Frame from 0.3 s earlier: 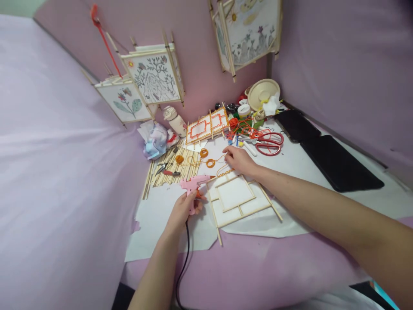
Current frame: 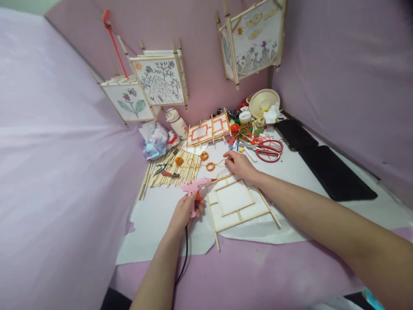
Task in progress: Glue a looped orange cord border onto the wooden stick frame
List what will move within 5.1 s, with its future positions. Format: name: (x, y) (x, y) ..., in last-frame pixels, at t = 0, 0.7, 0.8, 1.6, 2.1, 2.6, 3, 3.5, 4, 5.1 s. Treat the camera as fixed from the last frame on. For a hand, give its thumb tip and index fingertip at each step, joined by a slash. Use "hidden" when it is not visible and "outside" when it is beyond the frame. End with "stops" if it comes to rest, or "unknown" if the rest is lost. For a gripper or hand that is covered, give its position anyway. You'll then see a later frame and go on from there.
pink hot glue gun: (195, 187) (192, 190) (193, 190) (193, 189) (193, 189) (192, 189) (192, 189) (191, 190) (190, 191) (188, 196)
left hand: (198, 190)/(202, 199) (197, 193)/(201, 202) (197, 192)/(201, 202) (199, 191)/(201, 202) (198, 191)/(201, 204) (198, 192)/(200, 204) (198, 192)/(200, 204) (196, 193)/(199, 205) (194, 193)/(197, 206) (191, 201)/(192, 215)

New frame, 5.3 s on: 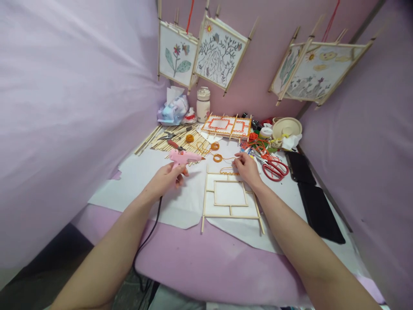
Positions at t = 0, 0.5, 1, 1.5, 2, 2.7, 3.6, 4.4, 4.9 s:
pink hot glue gun: (183, 158) (168, 176) stops
orange cord: (226, 164) (227, 164) (223, 163) (222, 165) (219, 165) (217, 166) (217, 169) (213, 168) (217, 171)
left hand: (186, 166)/(186, 176) (172, 185)/(162, 183) (223, 165)/(230, 155) (222, 158)/(221, 161) (218, 157)/(221, 161) (210, 172)/(213, 174) (213, 174)/(213, 178) (216, 176)/(215, 179) (216, 177)/(214, 181)
right hand: (236, 160)/(234, 156) (235, 158)/(233, 154) (227, 163)/(223, 157) (229, 166)/(223, 167) (227, 169)/(220, 172) (227, 169)/(217, 165) (226, 162)/(221, 160) (223, 166)/(211, 166) (223, 168)/(216, 170)

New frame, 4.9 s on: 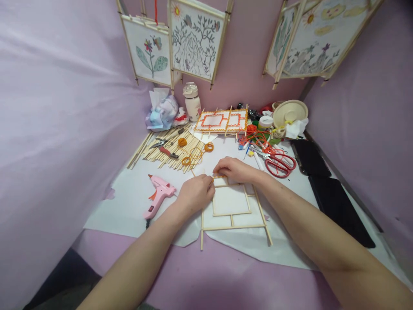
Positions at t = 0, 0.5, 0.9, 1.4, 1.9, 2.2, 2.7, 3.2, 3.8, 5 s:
left hand: (212, 184)/(211, 187) (213, 179)/(214, 181) (214, 178)/(212, 183) (215, 181)/(215, 182) (215, 181)/(215, 184) (214, 181)/(215, 184) (215, 181)/(216, 183) (213, 183)/(214, 186) (213, 182)/(214, 183) (211, 175)/(213, 178)
right hand: (220, 171)/(213, 175) (223, 172)/(211, 172) (222, 173)/(211, 177) (222, 175)/(216, 178) (223, 175)/(216, 179) (223, 172)/(211, 166) (223, 172)/(209, 164) (223, 173)/(209, 165) (220, 174)/(210, 165) (229, 174)/(216, 166)

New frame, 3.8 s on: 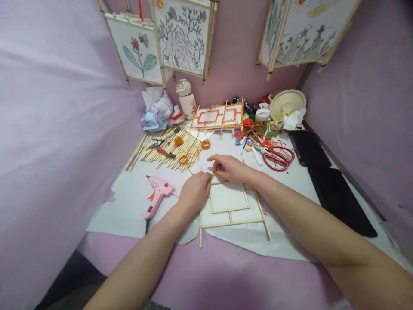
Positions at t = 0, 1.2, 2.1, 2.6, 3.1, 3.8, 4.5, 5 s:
left hand: (210, 180)/(211, 180) (208, 172)/(210, 175) (208, 170)/(210, 172) (208, 170)/(210, 173) (207, 169)/(211, 171) (207, 173)/(209, 176) (210, 179)/(212, 183) (206, 181)/(210, 183)
right hand: (217, 171)/(206, 163) (225, 171)/(212, 163) (221, 180)/(215, 181) (222, 176)/(212, 171) (221, 180)/(208, 172) (222, 181)/(208, 171) (221, 181)/(207, 170) (221, 180)/(207, 167)

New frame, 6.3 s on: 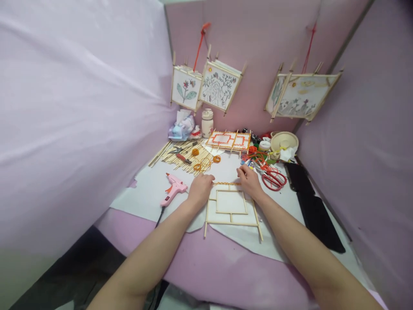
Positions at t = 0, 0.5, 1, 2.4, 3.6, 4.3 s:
pink hot glue gun: (175, 186) (175, 186) (175, 186) (175, 186) (187, 180) (202, 193)
orange cord: (223, 183) (223, 183) (215, 179) (219, 179) (223, 179) (224, 178)
plain wooden stick frame with white paper: (231, 204) (231, 204) (231, 204) (232, 208) (233, 215) (233, 215)
left hand: (211, 182)/(214, 181) (208, 181)/(211, 181) (211, 181)/(215, 171) (211, 189)/(209, 190) (186, 180)/(191, 185) (207, 196)/(203, 210)
right hand: (238, 169)/(239, 175) (249, 175)/(248, 165) (216, 184)/(211, 179) (229, 179)/(227, 181) (233, 181)/(231, 184) (232, 182)/(230, 185)

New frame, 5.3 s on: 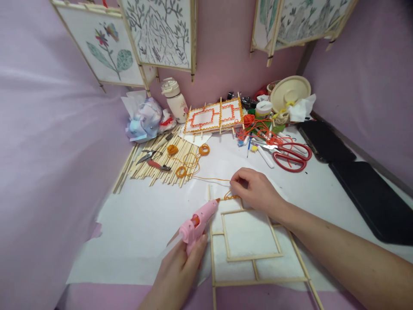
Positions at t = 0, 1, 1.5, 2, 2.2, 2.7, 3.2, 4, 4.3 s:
pink hot glue gun: (197, 225) (198, 218) (198, 210) (196, 219) (195, 220) (195, 217) stops
left hand: (204, 236)/(206, 242) (205, 227)/(208, 243) (204, 216)/(209, 233) (201, 229)/(198, 257) (201, 229)/(200, 253) (201, 226)/(199, 250) (199, 222)/(205, 238) (200, 221)/(204, 241) (200, 222)/(204, 244)

